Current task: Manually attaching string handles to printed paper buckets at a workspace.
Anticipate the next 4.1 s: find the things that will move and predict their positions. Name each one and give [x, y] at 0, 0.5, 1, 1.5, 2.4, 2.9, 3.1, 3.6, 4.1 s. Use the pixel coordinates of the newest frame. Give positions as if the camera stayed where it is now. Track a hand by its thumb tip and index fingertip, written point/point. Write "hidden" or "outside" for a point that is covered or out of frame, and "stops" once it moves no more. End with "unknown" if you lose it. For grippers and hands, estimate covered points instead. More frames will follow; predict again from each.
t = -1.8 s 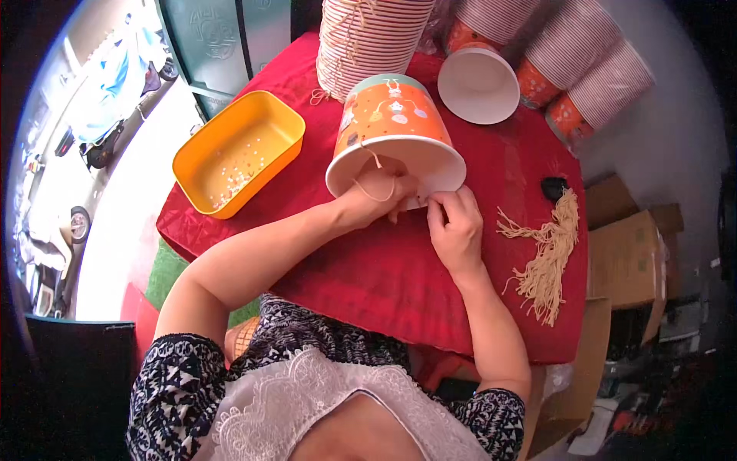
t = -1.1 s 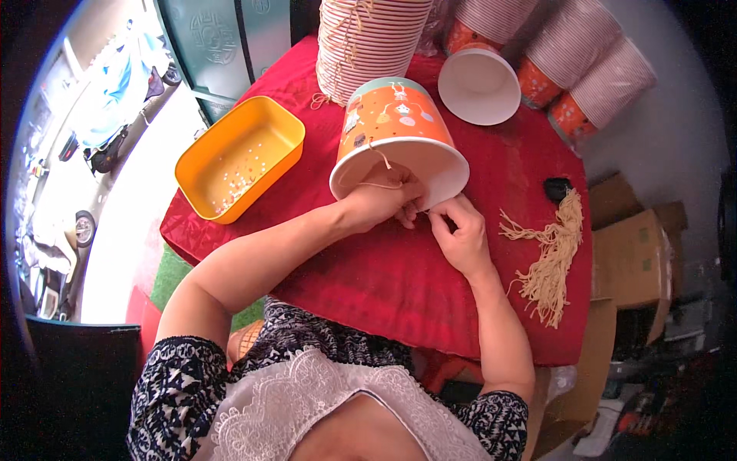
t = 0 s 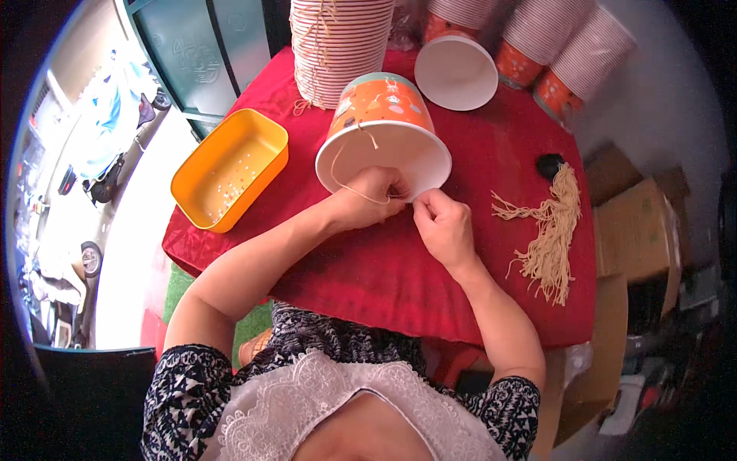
beige string: [349, 188] [352, 192] [401, 171] [395, 223] [382, 209] [381, 208] [382, 208] [377, 201] [376, 198]
left hand: [402, 206]/[401, 202] [405, 202]/[404, 198] [400, 204]/[400, 199] [398, 197]/[398, 196] [402, 187]/[400, 194] [403, 188]/[400, 192] [403, 184]/[401, 190] [392, 186]/[398, 183] [393, 194]/[392, 192]
right hand: [419, 201]/[422, 202] [403, 212]/[410, 194] [446, 179]/[439, 187] [420, 239]/[424, 242] [408, 203]/[410, 192] [410, 199]/[413, 189] stops

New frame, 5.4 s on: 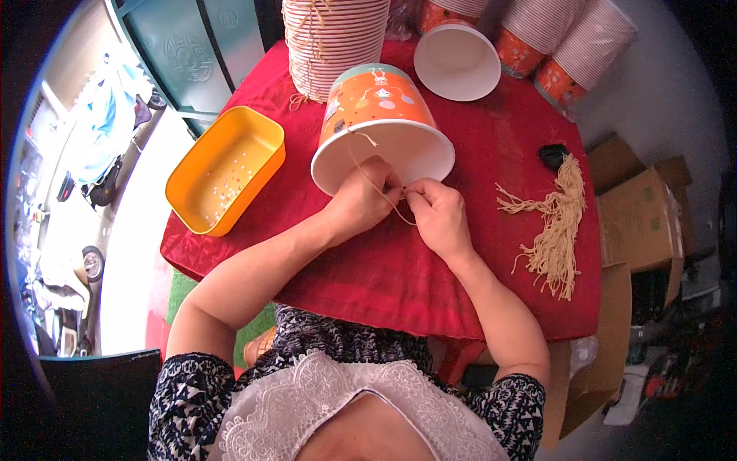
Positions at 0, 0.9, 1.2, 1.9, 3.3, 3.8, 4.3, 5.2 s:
orange printed paper bucket: [381, 133] [375, 132] [373, 130] [408, 112] outside hidden hidden outside
beige string: [388, 199] [396, 201] [398, 202] [395, 205] [188, 33] outside hidden hidden
left hand: [397, 192]/[392, 188] [397, 194]/[389, 192] [396, 188]/[387, 189] [382, 210]/[381, 205] unknown
right hand: [412, 191]/[410, 190] [421, 199]/[422, 201] [425, 202]/[425, 203] [449, 165]/[438, 188] [479, 168]/[475, 149] [471, 171]/[464, 158] [464, 178]/[457, 164] [455, 184]/[446, 178]

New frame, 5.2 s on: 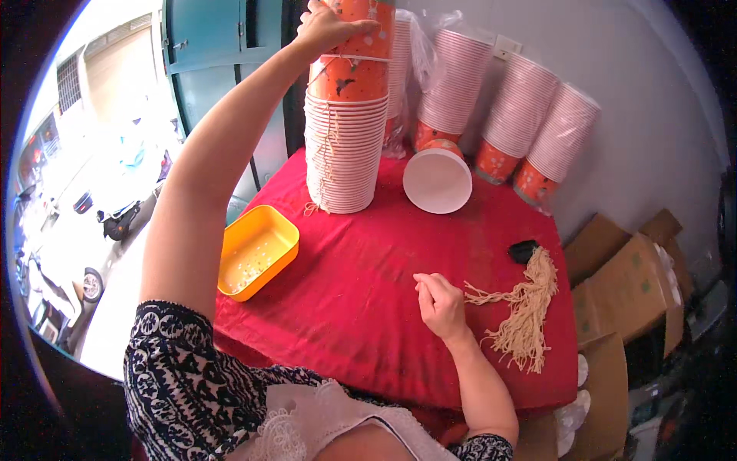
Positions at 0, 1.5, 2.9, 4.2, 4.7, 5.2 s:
left hand: [370, 29]/[312, 9] [358, 38]/[318, 20] [320, 69]/[314, 63] [332, 73]/[320, 67] [338, 66]/[320, 65] [328, 66]/[322, 66]

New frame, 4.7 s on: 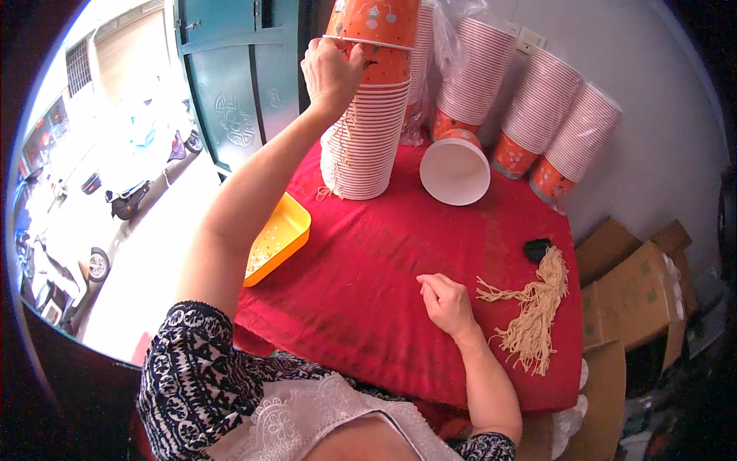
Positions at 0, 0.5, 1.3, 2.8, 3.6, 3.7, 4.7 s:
orange printed paper bucket: [374, 21] [374, 19] [372, 34] [374, 41] [368, 44] [370, 44] [375, 58]
left hand: [360, 48]/[341, 46] [350, 47]/[343, 47] [346, 76]/[344, 74] [377, 40]/[362, 24] [388, 5]/outside [399, 14]/[386, 5] outside

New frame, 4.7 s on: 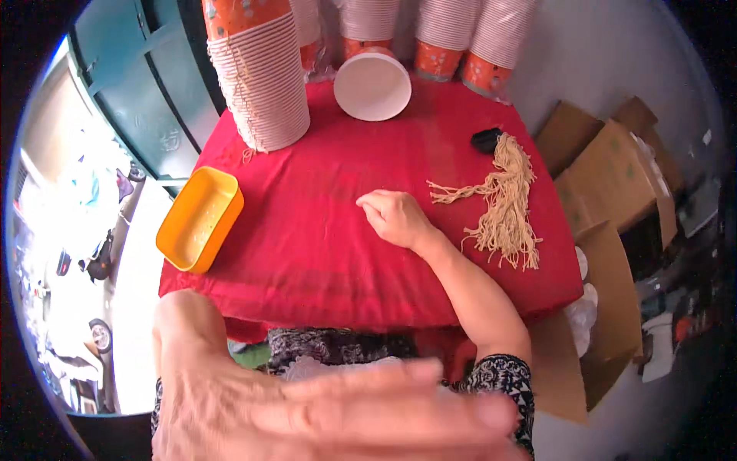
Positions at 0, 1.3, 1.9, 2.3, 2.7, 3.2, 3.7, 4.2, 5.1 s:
orange printed paper bucket: [372, 85] [372, 85] [372, 85] [377, 84] [371, 88] [367, 91] [357, 99] [361, 105] [313, 157]
left hand: outside [356, 223]/[368, 196] [366, 200]/[368, 199] [358, 79]/[361, 72] [364, 60]/[374, 50] [359, 64]/[379, 55] [349, 74]/[359, 63] [328, 76]/[324, 74] [258, 134]/[262, 139]
right hand: [365, 204]/[362, 203] [371, 208]/[370, 200] [373, 205]/[374, 206] [367, 209]/[363, 206] [363, 213]/[360, 209] [363, 214]/[362, 210] [362, 212]/[361, 208] [389, 171]/[389, 187] [448, 171]/[447, 171]

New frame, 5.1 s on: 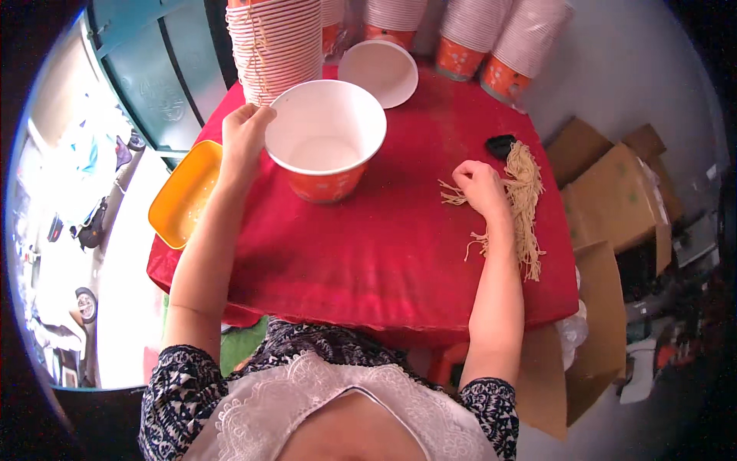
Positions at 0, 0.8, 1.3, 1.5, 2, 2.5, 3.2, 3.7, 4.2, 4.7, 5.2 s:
orange printed paper bucket: [325, 141] [326, 143] [326, 143] [326, 143] [326, 143] [327, 137] [329, 166] [333, 166] [336, 164] [332, 166] [329, 126]
beige string: [474, 240] [473, 243] [455, 244] [416, 234] [399, 240] [397, 231] [388, 221] [387, 217] [381, 203] [383, 205] hidden
left hand: [270, 110]/[273, 115] [267, 104]/[263, 96] [259, 126]/[258, 118] [302, 186]/[305, 190] [362, 222]/[351, 246] [348, 195]/[343, 178] [319, 213]/[326, 200] [314, 201]/[317, 185] [344, 183]/[363, 164] [359, 194]/[358, 193] [362, 176]/[354, 174]
right hand: [461, 172]/[459, 171] [478, 242]/[478, 235] [461, 241]/[466, 240] [428, 234]/[434, 235] [380, 241]/[388, 236] [393, 233]/[396, 234] [388, 222]/[393, 228] [386, 217]/[390, 223] [385, 202]/[387, 209] [391, 188]/[384, 210] [370, 167]/[369, 186]

